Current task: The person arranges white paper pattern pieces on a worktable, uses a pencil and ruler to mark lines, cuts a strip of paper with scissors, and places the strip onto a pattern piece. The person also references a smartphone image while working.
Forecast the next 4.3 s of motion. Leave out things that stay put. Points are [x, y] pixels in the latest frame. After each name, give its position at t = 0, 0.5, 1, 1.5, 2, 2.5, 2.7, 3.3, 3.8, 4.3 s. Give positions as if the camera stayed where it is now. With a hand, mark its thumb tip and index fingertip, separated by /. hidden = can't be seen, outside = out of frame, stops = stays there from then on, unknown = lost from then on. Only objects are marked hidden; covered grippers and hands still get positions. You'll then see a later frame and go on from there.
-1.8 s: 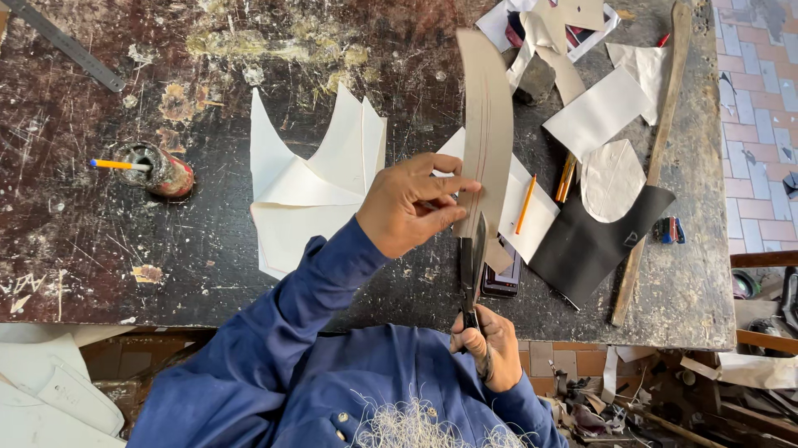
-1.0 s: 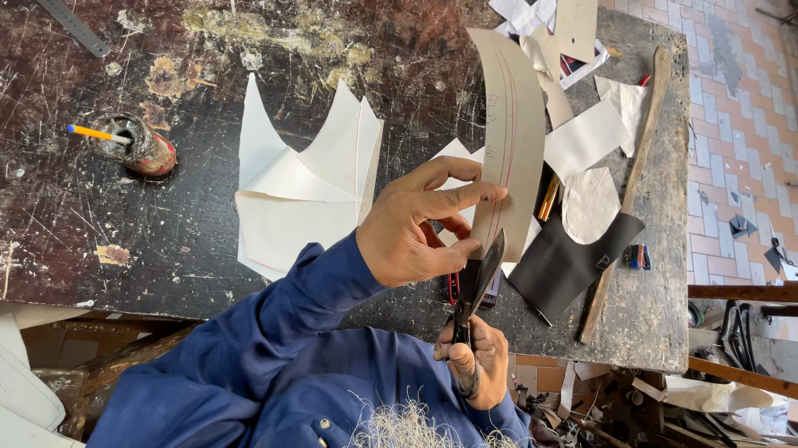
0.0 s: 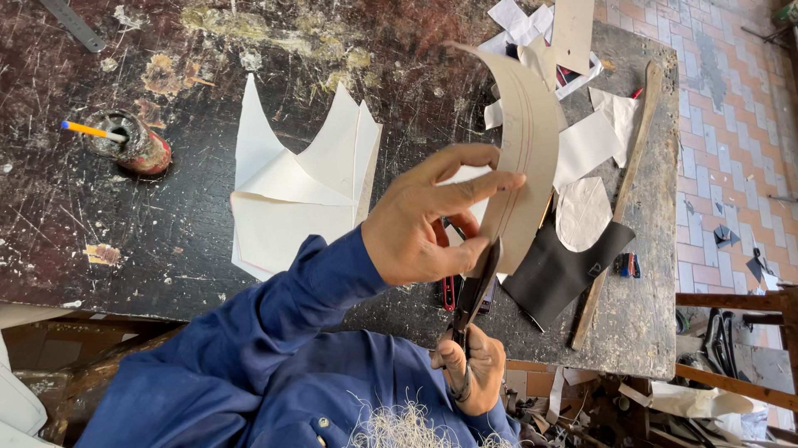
large black-handled scissors: [466, 309] [470, 308] [476, 307] [475, 307] [486, 304] [484, 302] [486, 309] stops
long cardboard strip with printed back: [529, 143] [543, 144] [558, 134] [560, 131] [580, 127] [573, 120] [574, 121] [564, 127] [572, 138] [576, 137]
left hand: [478, 244]/[518, 179] [485, 257]/[527, 199] [493, 251]/[537, 188] [495, 247]/[539, 185] [495, 255]/[542, 193] [499, 236]/[542, 167] [493, 251]/[542, 168] [499, 265]/[528, 163] [501, 275]/[541, 178] [504, 255]/[544, 169]
right hand: [445, 345]/[441, 349] [446, 338]/[444, 344] [450, 333]/[446, 340] [449, 327]/[446, 338] [452, 331]/[448, 337] [447, 330]/[446, 338] [451, 331]/[449, 338] stops

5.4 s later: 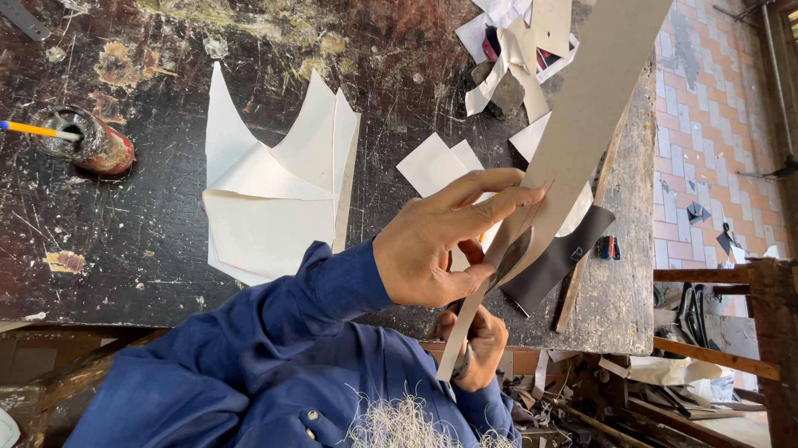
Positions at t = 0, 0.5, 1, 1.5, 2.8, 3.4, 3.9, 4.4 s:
large black-handled scissors: [484, 291] [466, 282] [422, 257] [358, 258] [542, 278] stops
long cardboard strip with printed back: [576, 137] [552, 203] [489, 193] [366, 194] [475, 270] stops
narrow gray cardboard strip: hidden hidden [369, 192] [285, 209] [345, 269] [352, 286] [306, 222] [279, 176]
white pattern piece with red outline: [272, 189] [272, 189] [272, 189] [272, 189] [272, 189] [251, 184] [217, 53] [217, 53]
left hand: [490, 266]/[534, 187] [440, 242]/[478, 148] [306, 208]/[306, 209] [222, 210]/[223, 218] [263, 262]/[274, 261] [244, 147]/[246, 124] [229, 146]/[229, 125] [218, 183]/[213, 163]
right hand: [451, 322]/[445, 325] [469, 334]/[445, 333] [425, 279]/[410, 299] [367, 273]/[360, 298] [473, 282]/[481, 261] [398, 297]/[397, 289] [351, 229]/[350, 225] [326, 178]/[337, 176]

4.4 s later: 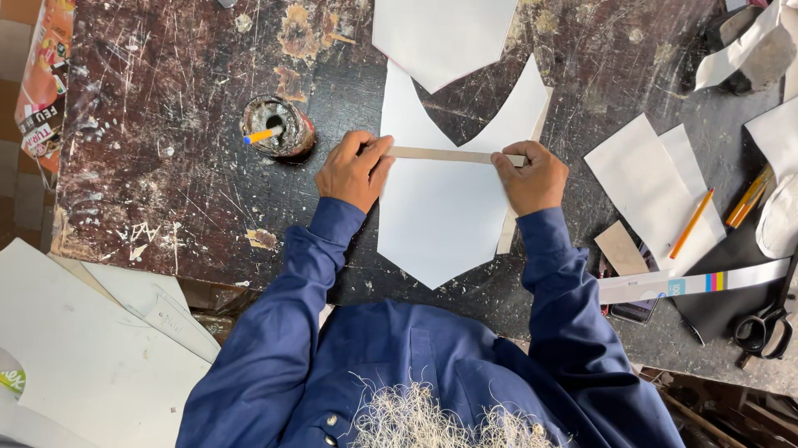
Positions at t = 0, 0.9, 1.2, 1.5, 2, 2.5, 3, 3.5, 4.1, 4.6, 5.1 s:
narrow gray cardboard strip: [449, 156] [445, 155] [445, 155] [447, 156] [446, 157] [443, 156] [445, 159] [447, 159] [446, 170] [446, 173] [457, 171]
left hand: [389, 162]/[387, 141] [386, 149]/[381, 139] [386, 149]/[381, 140] [385, 151]/[380, 142] [385, 151]/[380, 143] [382, 150]/[378, 143] [387, 153]/[382, 144] [385, 155]/[381, 146] [387, 163]/[383, 156] [384, 169]/[384, 163] [401, 184]/[402, 166]
right hand: [497, 158]/[508, 154] [486, 159]/[504, 162] [488, 159]/[506, 160] [505, 159]/[513, 160] [504, 159]/[514, 162] [503, 161]/[516, 160] [506, 162]/[515, 164] [505, 163]/[517, 163] [506, 173]/[515, 175] [502, 175]/[522, 174] [615, 284]/[627, 246]

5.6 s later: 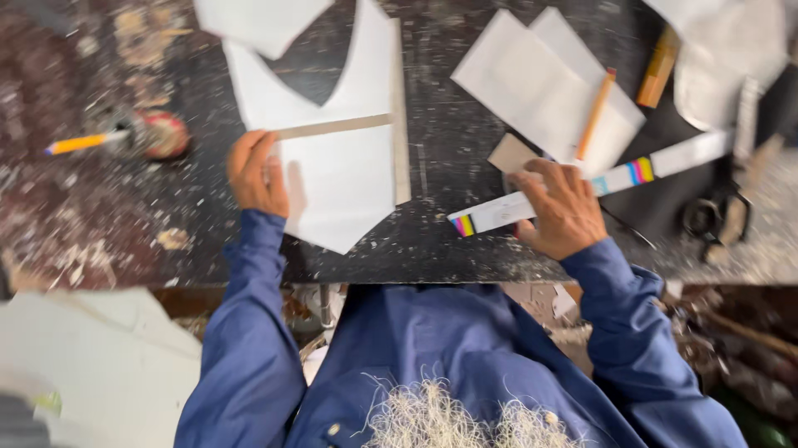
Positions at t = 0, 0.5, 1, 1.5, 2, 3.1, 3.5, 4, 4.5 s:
long cardboard strip with printed back: [589, 187] [589, 118] [583, 104] stops
orange pencil: [595, 115] [613, 78] [599, 57] stops
small brown cardboard rectangle: [512, 156] [529, 85] [558, 94] stops
white rectangular paper sheets: [546, 90] [565, 65] [580, 99] stops
right hand: [523, 224]/[512, 180] [550, 125]/[535, 114] [615, 187]/[609, 181] [604, 212]/[603, 203] [602, 217]/[598, 207] [603, 217]/[599, 207] [604, 215]/[599, 209] [603, 221]/[596, 210] [595, 214]/[594, 206]

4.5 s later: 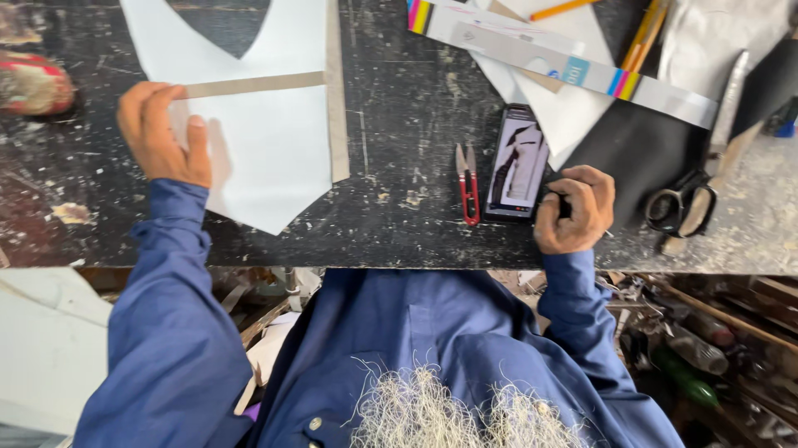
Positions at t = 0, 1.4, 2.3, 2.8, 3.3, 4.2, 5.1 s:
left hand: [197, 117]/[179, 97] [196, 117]/[180, 97] [196, 119]/[181, 99] [197, 116]/[180, 95] [198, 110]/[176, 87] [202, 115]/[183, 92] [176, 117]/[187, 88]
right hand: [557, 196]/[556, 187] [560, 200]/[557, 190] [560, 200]/[556, 191] [563, 197]/[558, 190] [560, 193]/[553, 189] [564, 195]/[559, 190] [334, 87]/[331, 65]

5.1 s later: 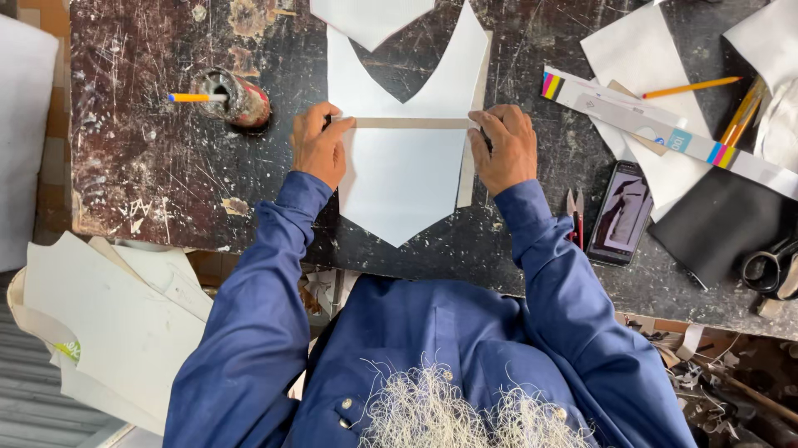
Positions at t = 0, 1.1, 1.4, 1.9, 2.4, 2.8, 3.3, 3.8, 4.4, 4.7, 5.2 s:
left hand: [336, 144]/[352, 124] [363, 148]/[369, 127] [413, 175]/[417, 132] [420, 181]/[419, 130] [420, 184]/[419, 132] [422, 185]/[419, 133] [422, 184]/[418, 131] [425, 183]/[420, 129] [420, 183]/[411, 128] [421, 186]/[411, 129] [371, 219]/[362, 187]

